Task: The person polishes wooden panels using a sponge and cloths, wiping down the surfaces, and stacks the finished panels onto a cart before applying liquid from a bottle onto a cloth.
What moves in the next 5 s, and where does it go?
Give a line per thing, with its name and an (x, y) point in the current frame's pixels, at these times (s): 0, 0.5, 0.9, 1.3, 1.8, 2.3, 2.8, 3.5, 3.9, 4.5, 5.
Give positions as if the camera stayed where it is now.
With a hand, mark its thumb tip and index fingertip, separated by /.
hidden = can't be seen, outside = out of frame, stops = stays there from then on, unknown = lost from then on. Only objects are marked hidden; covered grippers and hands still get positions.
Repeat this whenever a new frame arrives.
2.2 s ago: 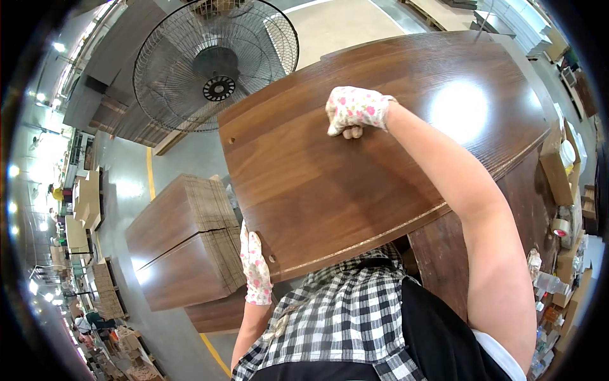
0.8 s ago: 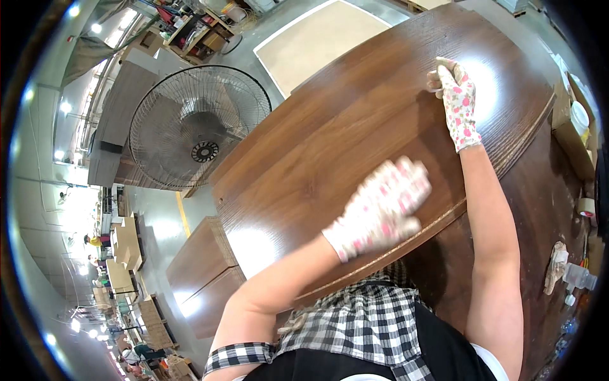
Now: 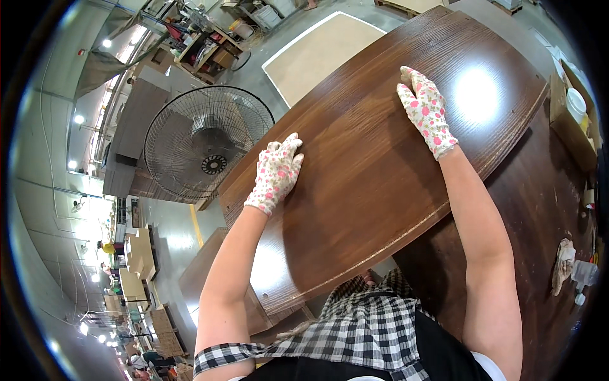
glossy brown wooden panel: (366, 160) (383, 155) (389, 161) (334, 199) (372, 220) stops
small stack of brown wooden panels: (292, 340) (292, 340) (292, 340) (292, 340) (292, 340) (292, 340) (292, 340) (308, 336) (313, 335) (340, 325) (356, 319)
left hand: (300, 157)/(297, 143) (303, 162)/(297, 139) (245, 232)/(233, 218) (239, 229)/(228, 219) (288, 327)/(283, 319) (332, 365)/(333, 359) (345, 366)/(349, 364) (373, 366)/(379, 361) (375, 366)/(379, 361) (328, 359)/(336, 358) (324, 354)/(334, 351)
right hand: (402, 86)/(405, 70) (389, 95)/(391, 78) (464, 98)/(472, 76) (352, 219)/(353, 176) (317, 315)/(297, 296) (355, 301)/(357, 296) (345, 308)/(348, 303) (341, 303)/(350, 294) (346, 324)/(353, 316) (403, 278)/(413, 272) (376, 263)/(381, 251)

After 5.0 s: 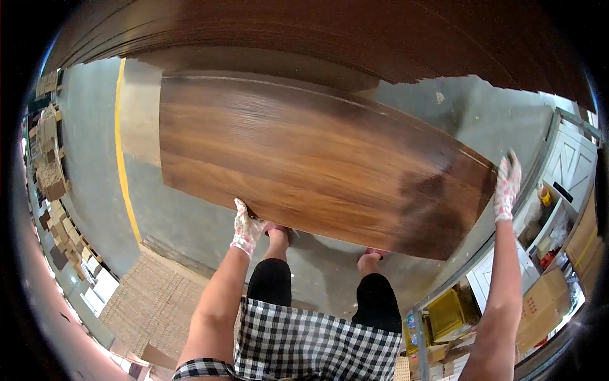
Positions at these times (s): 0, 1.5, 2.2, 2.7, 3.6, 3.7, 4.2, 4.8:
small stack of brown wooden panels: (319, 162) (289, 179) (340, 343) outside outside hidden hidden outside
left hand: (236, 196)/(253, 193) (214, 212)/(247, 197) (213, 289)/(245, 282) (253, 274)/(284, 275) outside/(457, 377) outside/(476, 380) unknown
right hand: (500, 159)/(508, 153) (413, 148)/(417, 150) (435, 333)/(448, 328) outside outside outside outside outside

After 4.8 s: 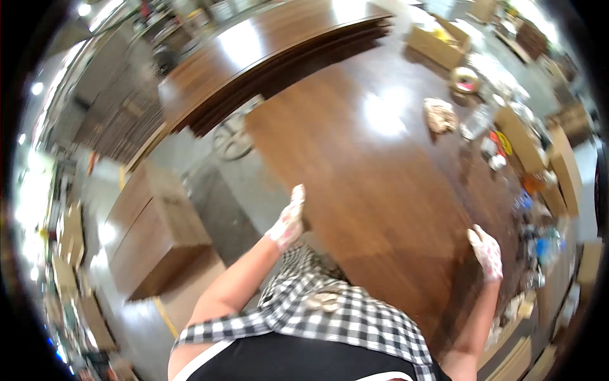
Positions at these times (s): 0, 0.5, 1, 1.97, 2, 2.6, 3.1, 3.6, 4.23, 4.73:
small stack of brown wooden panels: (371, 195) (371, 184) (381, 173) (396, 197) (396, 197) (396, 197) (418, 237) (421, 240) (415, 237) (398, 235)
left hand: (299, 185)/(317, 191) (327, 187)/(310, 203) (346, 190)/(333, 195) (307, 204)/(311, 198) (311, 193)/(317, 188) (309, 79)/(304, 75) (300, 79)/(296, 78) (294, 74)/(290, 75) (289, 72)/(282, 81) (284, 73)/(277, 80)
right hand: (471, 232)/(477, 229) (458, 182)/(460, 180) (471, 175)/(473, 168) outside/(160, 368) outside/(152, 377) (420, 222)/(425, 212) (460, 350)/(462, 355) (459, 343)/(448, 347) (462, 344)/(450, 347) (470, 342)/(468, 345)

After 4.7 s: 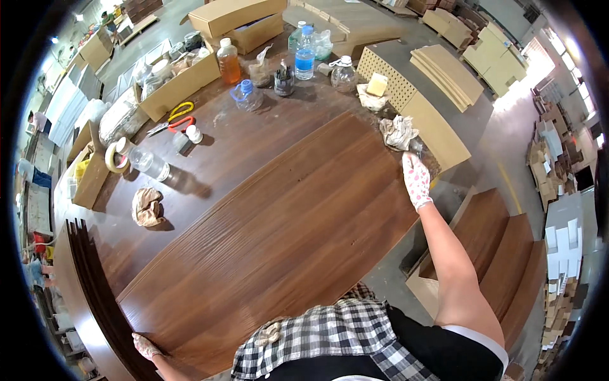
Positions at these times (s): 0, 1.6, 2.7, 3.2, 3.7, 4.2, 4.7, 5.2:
small stack of brown wooden panels: (271, 243) (272, 246) (272, 246) (272, 246) (288, 233) (261, 250) (264, 253) (261, 246)
crumpled beige wiping cloth: (398, 132) (211, 293) (338, 131) (396, 157) (442, 185) (320, 243) (332, 263) (253, 320)
left hand: (130, 331)/(137, 334) (137, 326)/(136, 328) (128, 331)/(128, 332) (129, 323)/(133, 326) (127, 322)/(130, 324) (135, 315)/(131, 315) stops
right hand: (403, 155)/(406, 154) (196, 272)/(192, 260) (333, 140)/(332, 146) (372, 160)/(366, 155) (427, 185)/(433, 171) (309, 251)/(305, 238) (324, 270)/(322, 263) (249, 331)/(239, 323)

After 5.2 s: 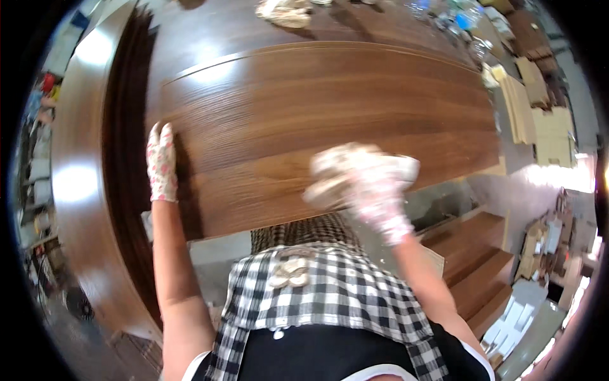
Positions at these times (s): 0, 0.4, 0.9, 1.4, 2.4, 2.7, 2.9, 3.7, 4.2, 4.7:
small stack of brown wooden panels: (328, 129) (414, 118) stops
crumpled beige wiping cloth: (350, 174) (242, 179) (391, 168) (481, 157) (408, 78) (406, 78) (395, 80) (407, 85) (401, 84) (396, 79)
small metal scraper blade: (499, 139) (499, 139) (499, 139) (499, 139) (501, 148) (501, 150) (479, 124) (474, 99) (430, 85) (472, 136)
left hand: (168, 122)/(159, 119) (149, 190)/(137, 176) (185, 134)/(177, 110) (319, 104)/(318, 81) (419, 83)/(404, 58) (419, 81)/(394, 51) (406, 80)/(382, 49) (415, 83)/(392, 58) (410, 87)/(388, 60) (405, 83)/(389, 57)
right hand: (351, 182)/(345, 166) (237, 198)/(219, 188) (388, 177)/(389, 160) (482, 165)/(489, 158) (486, 142)/(496, 147) (502, 143)/(503, 143) (491, 125)/(490, 124) (478, 99)/(475, 99) (448, 88)/(445, 90) (476, 140)/(473, 144)

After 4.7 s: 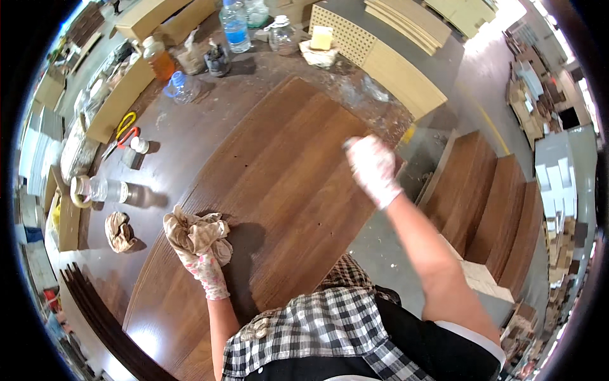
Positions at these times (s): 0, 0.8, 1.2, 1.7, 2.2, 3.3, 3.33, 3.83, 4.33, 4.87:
crumpled beige wiping cloth: (198, 236) (192, 234) (187, 232) (187, 233) (189, 231) (150, 323) (150, 323) (147, 354) (147, 353) (150, 349)
small metal scraper blade: (347, 146) (347, 184) (367, 174) (399, 150) (371, 163) (252, 310) (249, 319) (249, 318) (269, 276) (275, 273)
left hand: (204, 234)/(180, 217) (201, 232)/(168, 215) (198, 234)/(158, 213) (198, 238)/(160, 213) (200, 233)/(163, 214) (148, 324)/(129, 313) (148, 324)/(129, 313) (140, 346)/(130, 344) (143, 347)/(132, 350) (150, 347)/(140, 330)
right hand: (346, 158)/(348, 163) (361, 189)/(358, 186) (377, 181)/(373, 173) (401, 160)/(399, 152) (374, 176)/(374, 173) (266, 302)/(269, 300) (260, 313)/(263, 310) (261, 308)/(268, 309) (274, 283)/(280, 285) (282, 279)/(277, 275)

